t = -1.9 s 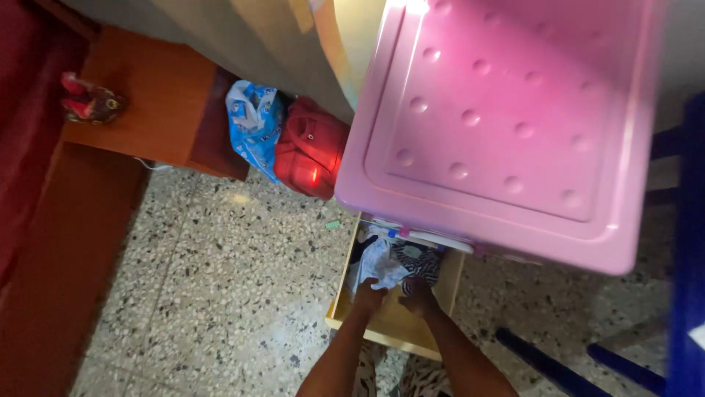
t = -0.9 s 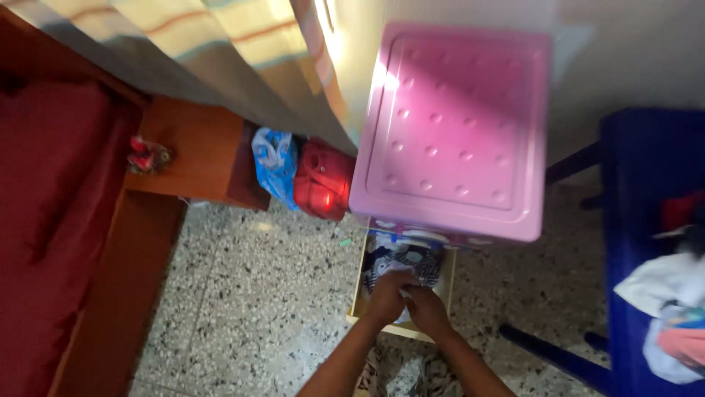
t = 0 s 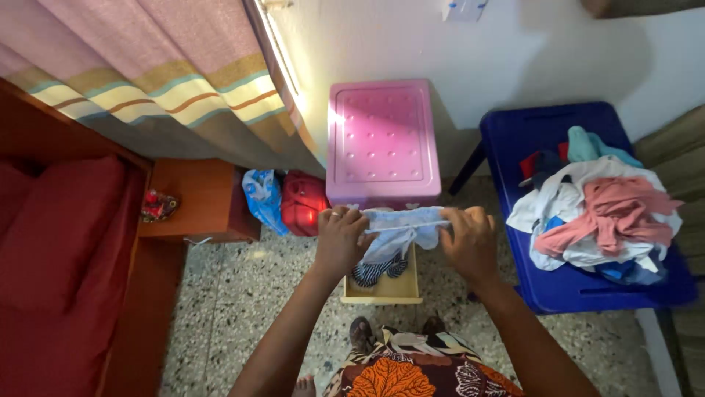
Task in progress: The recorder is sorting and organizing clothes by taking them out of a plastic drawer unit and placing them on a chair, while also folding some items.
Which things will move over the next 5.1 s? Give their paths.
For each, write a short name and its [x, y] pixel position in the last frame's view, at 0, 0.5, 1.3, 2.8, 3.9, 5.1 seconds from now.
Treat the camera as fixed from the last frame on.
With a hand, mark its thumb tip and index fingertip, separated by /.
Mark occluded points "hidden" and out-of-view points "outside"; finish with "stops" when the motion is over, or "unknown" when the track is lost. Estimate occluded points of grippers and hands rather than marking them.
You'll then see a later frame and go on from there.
light blue patterned shorts: [399, 232] [407, 245] [413, 264] [578, 217] [586, 222] [586, 222]
navy and white striped garment: [377, 270] [377, 270] [377, 270] [377, 270] [377, 270] [359, 269]
left hand: [376, 237]/[366, 228] [383, 236]/[375, 219] [371, 236]/[377, 230] [540, 198]/[529, 177] [384, 291]/[377, 286] [361, 274]/[364, 282]
right hand: [439, 230]/[439, 215] [442, 232]/[446, 227] [454, 235]/[452, 227] [646, 195]/[647, 198] [392, 291]/[387, 273] [359, 286]/[358, 282]

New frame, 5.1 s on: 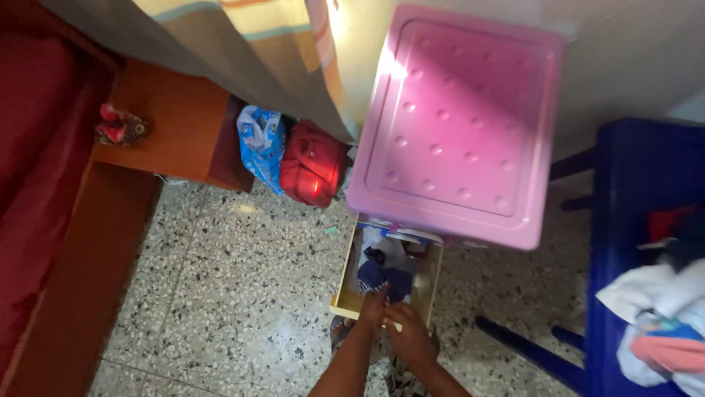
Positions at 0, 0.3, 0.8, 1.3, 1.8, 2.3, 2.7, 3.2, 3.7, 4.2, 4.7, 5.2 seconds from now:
navy and white striped garment: [384, 280] [402, 305] [422, 306] [471, 332] [469, 334] [463, 304] [472, 328] [518, 325] [589, 361] outside [694, 302] outside
left hand: [384, 285]/[385, 294] [396, 301]/[400, 295] [405, 366]/[411, 354] [465, 387]/[476, 349] [446, 323]/[448, 323] [362, 319]/[358, 303] [415, 357]/[429, 367] [464, 345]/[473, 334] outside outside outside [575, 371]/[578, 326]
right hand: [387, 320]/[386, 312] [411, 355]/[426, 343] [485, 328]/[466, 315] [494, 383]/[502, 329] outside/[603, 381] [622, 380]/[614, 368] outside/[657, 379] outside outside outside outside [646, 374]/[687, 356]

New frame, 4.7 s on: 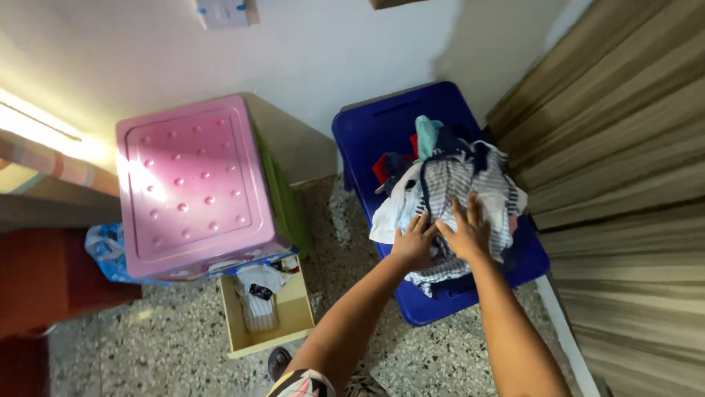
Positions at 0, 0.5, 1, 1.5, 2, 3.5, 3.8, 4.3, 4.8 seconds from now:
navy and white striped garment: [463, 204] [453, 273] stops
small white garment: [261, 277] [261, 277] [261, 277] [261, 277] [261, 306] [287, 333] [283, 317] [270, 338] [272, 326]
black floral garment: [260, 291] [260, 291] [260, 291] [254, 294] [270, 292] [237, 379] outside [228, 392] [246, 389]
left hand: [432, 257]/[439, 222] [365, 294]/[356, 263] [272, 330]/[255, 315] [266, 318]/[255, 307] [280, 328]/[279, 323] [214, 350]/[217, 338] [208, 352]/[212, 342] [201, 369]/[187, 342] [221, 343]/[228, 345]
right hand: [438, 224]/[455, 196] [383, 272]/[393, 249] [284, 323]/[280, 300] [267, 312]/[262, 291] [282, 321]/[282, 319] [296, 314]/[292, 306] [279, 336]/[272, 322] [262, 349]/[269, 342] [268, 328]/[267, 317]

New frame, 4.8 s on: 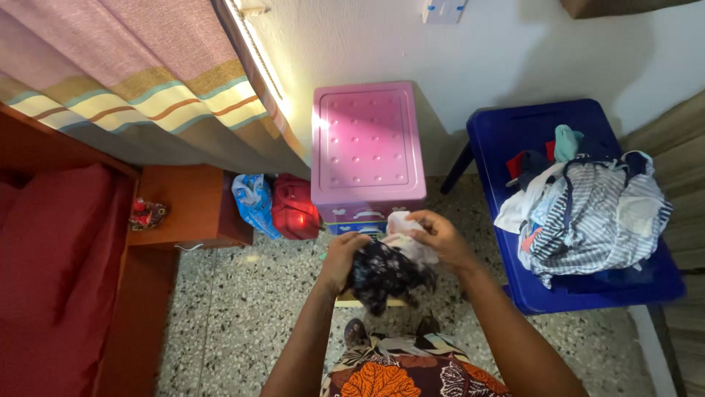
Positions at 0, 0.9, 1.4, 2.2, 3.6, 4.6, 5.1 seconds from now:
small white garment: [408, 236] [403, 249] [403, 247] [407, 256] [609, 191] [618, 205] [618, 205]
black floral garment: [386, 276] [386, 291] [360, 284] [364, 289] [561, 178] [567, 201] [567, 201]
left hand: [366, 238]/[370, 243] [360, 236]/[367, 242] [349, 247]/[349, 242] [349, 255]/[344, 248] [561, 199]/[556, 168] [459, 246]/[458, 221] [360, 280]/[351, 263]
right hand: [410, 233]/[406, 227] [430, 234]/[433, 226] [443, 239]/[446, 224] [448, 277]/[445, 234] [567, 197]/[588, 173] [463, 252]/[463, 232] [376, 276]/[372, 260]

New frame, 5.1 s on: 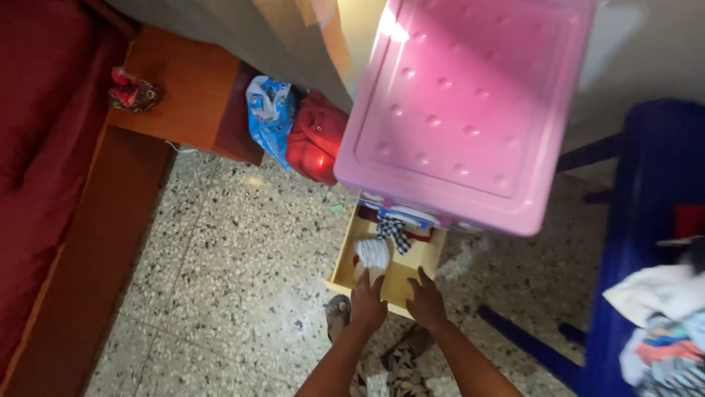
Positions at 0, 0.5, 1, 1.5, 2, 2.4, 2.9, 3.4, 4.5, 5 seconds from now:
black and white checkered garment: [393, 233] [388, 238] [391, 270] [456, 279] outside outside outside [567, 367] outside [624, 390]
white striped shirt with red sleeves: [371, 256] [369, 262] [374, 291] [412, 312] [408, 356] [415, 388] [466, 376] [410, 354] [470, 365] outside
left hand: [385, 303]/[381, 274] [374, 277]/[367, 261] [367, 273]/[365, 280] [407, 297]/[410, 291] [412, 353]/[398, 308] [462, 391]/[450, 316] [478, 363]/[494, 351] [430, 319]/[433, 327] [460, 377]/[457, 332] outside
right hand: [408, 301]/[409, 277] [379, 269]/[388, 244] [394, 277]/[403, 281] [470, 298]/[469, 302] outside outside outside [702, 391]/[688, 385] outside outside

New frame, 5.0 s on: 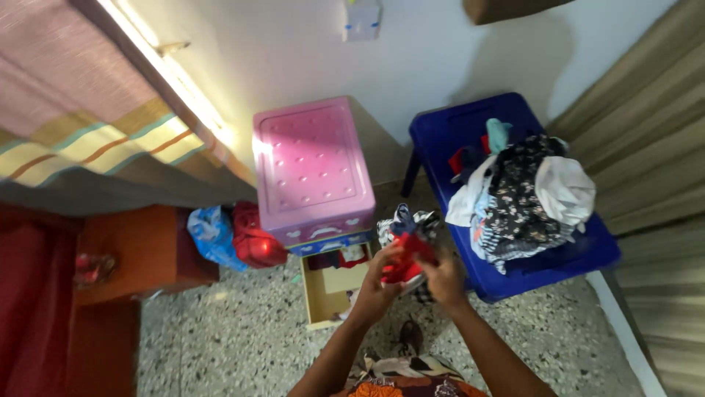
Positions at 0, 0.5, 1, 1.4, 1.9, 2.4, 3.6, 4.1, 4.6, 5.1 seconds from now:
black and white checkered garment: [405, 227] [509, 168] [545, 152] stops
white striped shirt with red sleeves: [405, 262] [549, 205] [530, 186] [523, 192] [521, 185] stops
cream printed cloth: [352, 253] [352, 253] [352, 253] [352, 253] [352, 253] [352, 253] hidden [354, 272] [352, 277] [347, 289]
small red cloth: [350, 262] [350, 262] [350, 262] [350, 262] [350, 262] [350, 262] [335, 264] [349, 280] [352, 261] [352, 261]
maroon and dark purple cloth: [323, 261] [323, 261] [323, 261] [323, 261] [323, 261] [323, 261] [317, 266] [327, 285] [322, 279] [322, 279]
left hand: [406, 287]/[400, 255] [470, 238]/[473, 226] [513, 185]/[490, 158] [515, 208]/[518, 180] [477, 240]/[480, 212] [372, 306]/[357, 289] [321, 272]/[317, 260] [333, 298]/[331, 300] [354, 286]/[350, 280] [323, 279]/[332, 280]
right hand: [413, 257]/[415, 249] [620, 192]/[604, 172] [556, 217]/[559, 217] [513, 216]/[529, 192] [520, 218]/[537, 194] [385, 305]/[384, 292] [335, 267]/[336, 253] [353, 283]/[353, 278] [362, 275]/[362, 270] [369, 288]/[371, 284]

